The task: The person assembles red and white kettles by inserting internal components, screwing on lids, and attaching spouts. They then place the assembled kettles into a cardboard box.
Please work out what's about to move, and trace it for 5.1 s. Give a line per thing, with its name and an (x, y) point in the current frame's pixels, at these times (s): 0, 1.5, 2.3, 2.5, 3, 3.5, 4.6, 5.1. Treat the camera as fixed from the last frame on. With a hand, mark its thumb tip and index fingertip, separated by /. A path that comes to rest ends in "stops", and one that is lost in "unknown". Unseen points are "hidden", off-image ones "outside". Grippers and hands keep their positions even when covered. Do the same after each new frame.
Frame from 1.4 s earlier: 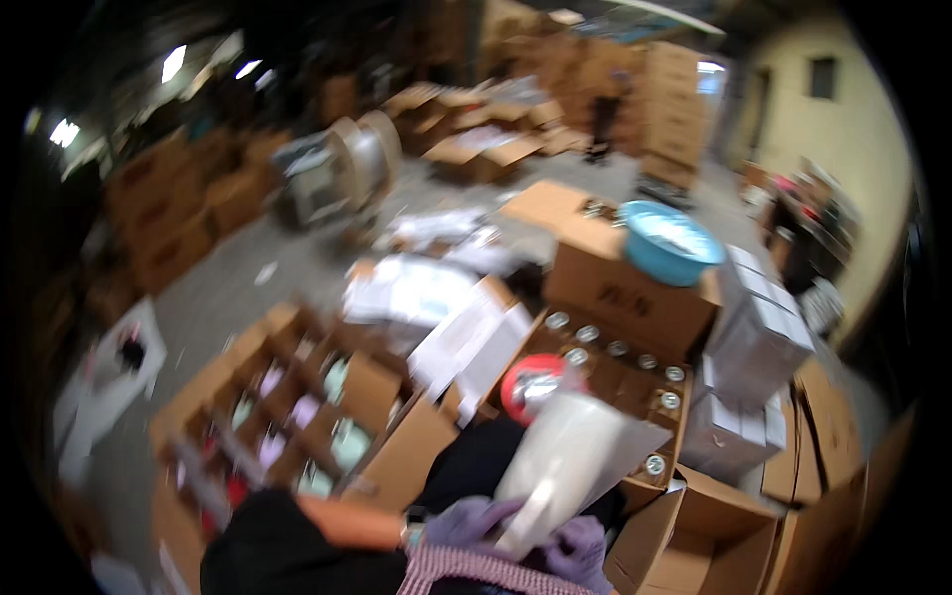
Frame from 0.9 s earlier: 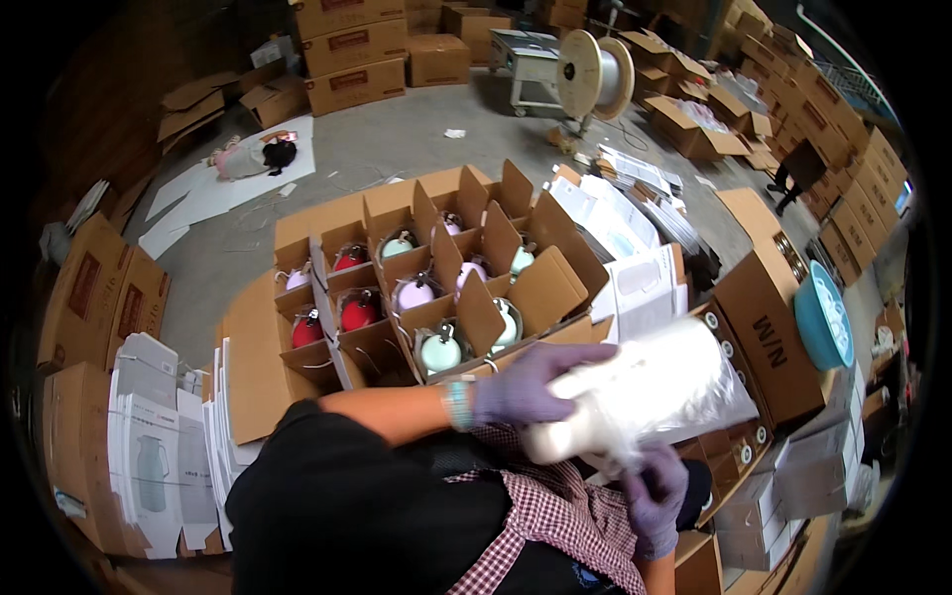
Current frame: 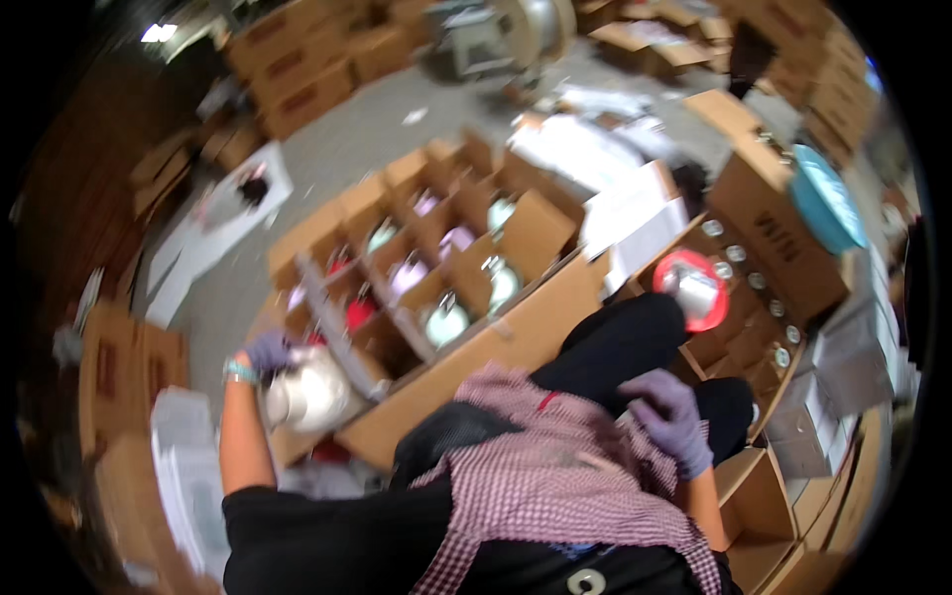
red kettle body: hidden (725, 583) (758, 357) (735, 362) (719, 371) (711, 360) (692, 391) (673, 334)
black round kettle base: hidden hidden (702, 278) (662, 310) (655, 313) (631, 298) (629, 344) (662, 252)
left hand: (301, 369)/(306, 350) (702, 395)/(764, 330) (606, 195)/(630, 181) (682, 257)/(690, 215) (699, 272)/(690, 214) (643, 387)/(669, 232) (619, 424)/(710, 276) (647, 183)/(682, 238)
right hand: (629, 407)/(624, 391) outside (816, 449)/(806, 415) (805, 427)/(792, 403) (772, 423)/(759, 411) (786, 395)/(768, 384) (743, 421)/(726, 408) (698, 419)/(680, 409)

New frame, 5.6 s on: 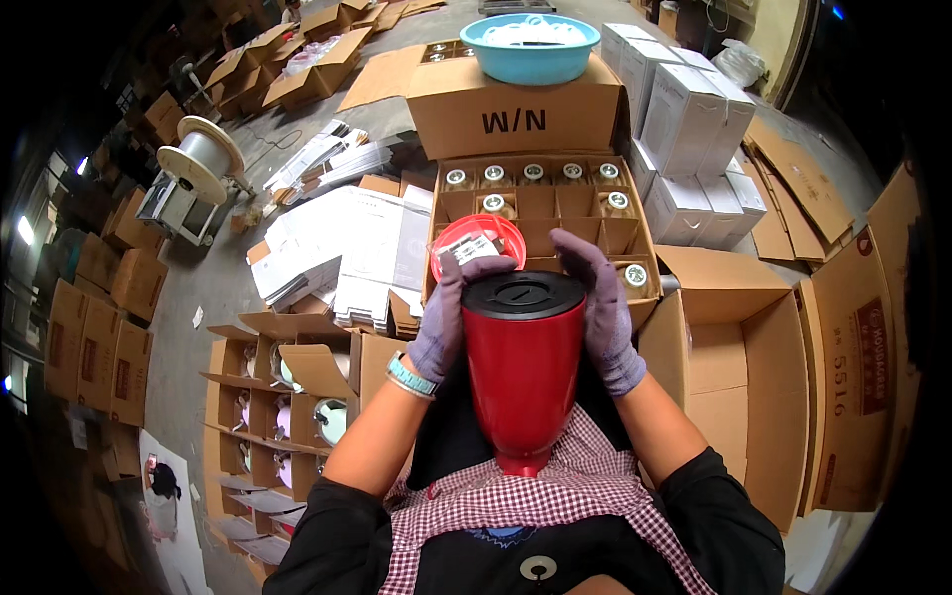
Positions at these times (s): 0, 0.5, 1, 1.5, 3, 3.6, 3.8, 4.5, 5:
red kettle body: (522, 379) (514, 356) (516, 356) (513, 353) (515, 329) (515, 329) (534, 325) (519, 325) (519, 325)
black round kettle base: (522, 295) (512, 286) (520, 281) (513, 284) (472, 185) (328, 245) (382, 290) (296, 258) (442, 345)
silver glass liner: (634, 278) (634, 278) (634, 278) (634, 278) (634, 278) (625, 285) (623, 287) (488, 150) (513, 295)
left hand: (434, 248)/(506, 259) (428, 256)/(457, 220) (421, 269)/(428, 207) (460, 302)/(480, 259) (471, 203)/(464, 185) (370, 238)/(414, 238) (413, 289)/(440, 301) (314, 205)/(332, 153) (428, 293)/(487, 311)
right hand: (606, 266)/(560, 241) (616, 233)/(569, 192) (592, 218)/(535, 216) (592, 297)/(581, 244) (492, 171)/(491, 138) (599, 248)/(601, 236) (625, 286)/(626, 269) (563, 293)/(580, 147) (584, 269)/(559, 256)

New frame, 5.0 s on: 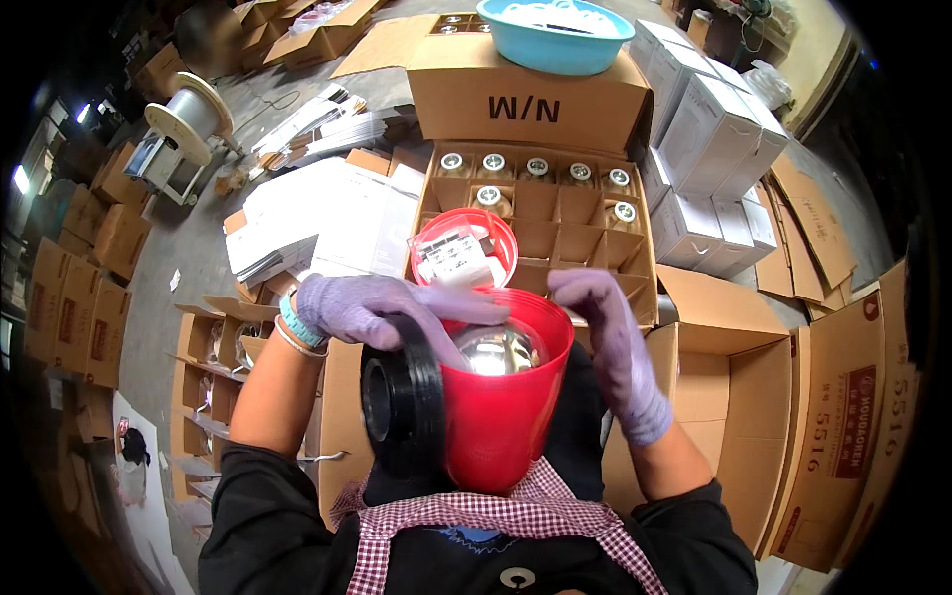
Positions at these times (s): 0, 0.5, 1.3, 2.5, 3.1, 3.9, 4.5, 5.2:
red kettle body: (503, 399) (503, 399) (487, 417) (481, 421) (474, 424) (481, 415) (485, 520) (549, 483)
black round kettle base: (402, 399) (408, 214) (485, 340) (481, 344) (489, 337) (518, 321) (542, 417) (564, 522)
left hand: (388, 342)/(462, 354) (279, 232)/(358, 184) (409, 391)/(465, 369) (389, 338)/(437, 359) (417, 327)/(477, 294) (443, 336)/(485, 288) (548, 393)/(565, 388) (511, 514)/(519, 441)
right hand: (588, 327)/(559, 296) (485, 309)/(475, 297) (551, 349)/(516, 349) (529, 354)/(504, 351) (546, 378)/(513, 352) (575, 319)/(564, 267) outside (623, 370)/(599, 379)

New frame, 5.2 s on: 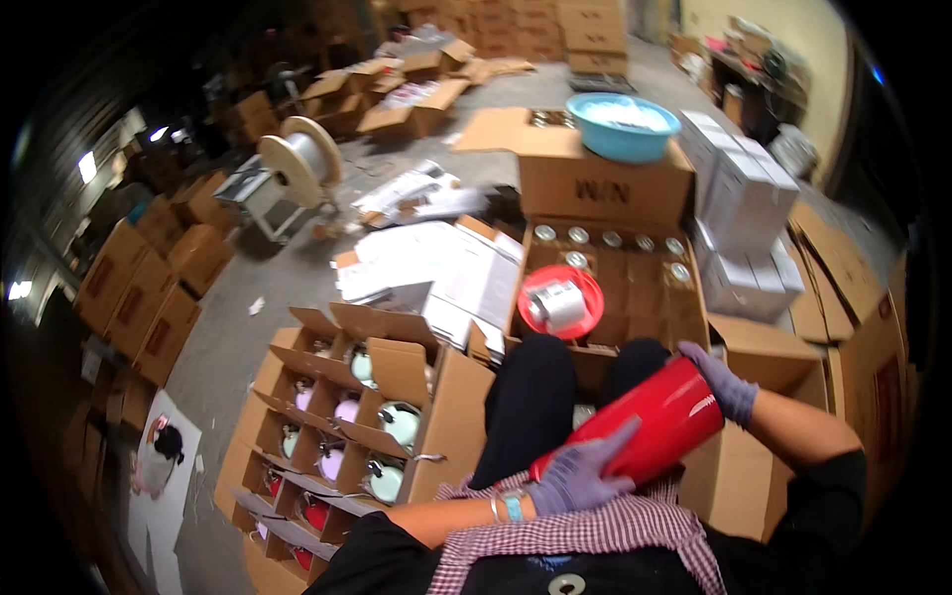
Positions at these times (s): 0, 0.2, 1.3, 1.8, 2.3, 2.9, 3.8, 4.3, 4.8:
red kettle body: (643, 428) (595, 454) (576, 399) (601, 459) (639, 434) (606, 452) (588, 390) (605, 386) (605, 386)
black round kettle base: (665, 430) (673, 458) (576, 326) (664, 415) (699, 391) (673, 438) (600, 309) (609, 313) (609, 313)
red T-handled tightening tool: hidden hidden hidden (718, 335) (736, 358) (728, 391) (600, 292) hidden hidden
left hand: (613, 467)/(615, 405) (568, 449)/(584, 397) (537, 409)/(538, 385) (585, 430)/(603, 409) (601, 463)/(599, 405) (571, 452)/(596, 405) (576, 440)/(550, 391) (542, 314)/(535, 293) (546, 316)/(539, 313)
right hand: (681, 341)/(666, 354) (665, 472)/(627, 403) (570, 288)/(577, 279) (721, 361)/(710, 340) (713, 351)/(720, 357) (727, 408)/(724, 401) (597, 298)/(603, 295) (555, 309)/(551, 294) (556, 308)/(553, 301)

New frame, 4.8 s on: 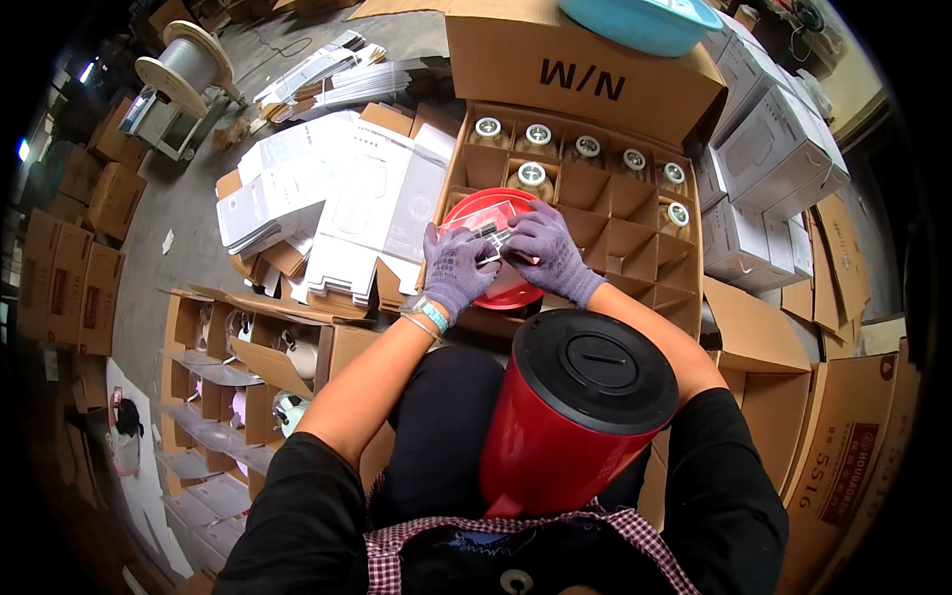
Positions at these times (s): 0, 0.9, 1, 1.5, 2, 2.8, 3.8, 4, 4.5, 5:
red kettle body: (565, 434) (548, 497) (552, 507) (557, 515) (550, 510) (558, 456) (546, 504) (582, 461) (474, 533) outside
black round kettle base: (597, 369) (607, 438) (616, 456) (623, 468) (623, 459) (564, 384) (571, 433) (625, 415) hidden hidden
small barcode sticker: hidden (622, 437) (620, 463) (628, 476) (625, 464) (522, 373) hidden hidden hidden hidden
clear plastic bag: hidden hidden hidden hidden hidden (748, 368) (585, 385) (619, 438) (494, 507) outside
left hand: (496, 265)/(486, 258) (563, 452)/(583, 382) (567, 476)/(596, 414) (585, 494)/(619, 453) (579, 491)/(619, 427) (491, 291)/(494, 295) (488, 481)/(461, 453) (480, 534)/(468, 515) (476, 556)/(411, 478) outside
right hand: (511, 259)/(507, 250) (646, 433)/(649, 413) (646, 457)/(655, 441) (646, 465)/(668, 467) (664, 419)/(680, 361) (763, 377)/(766, 356) (646, 465)/(649, 449) (590, 509)/(587, 494) (545, 525)/(544, 515) outside/(277, 570)

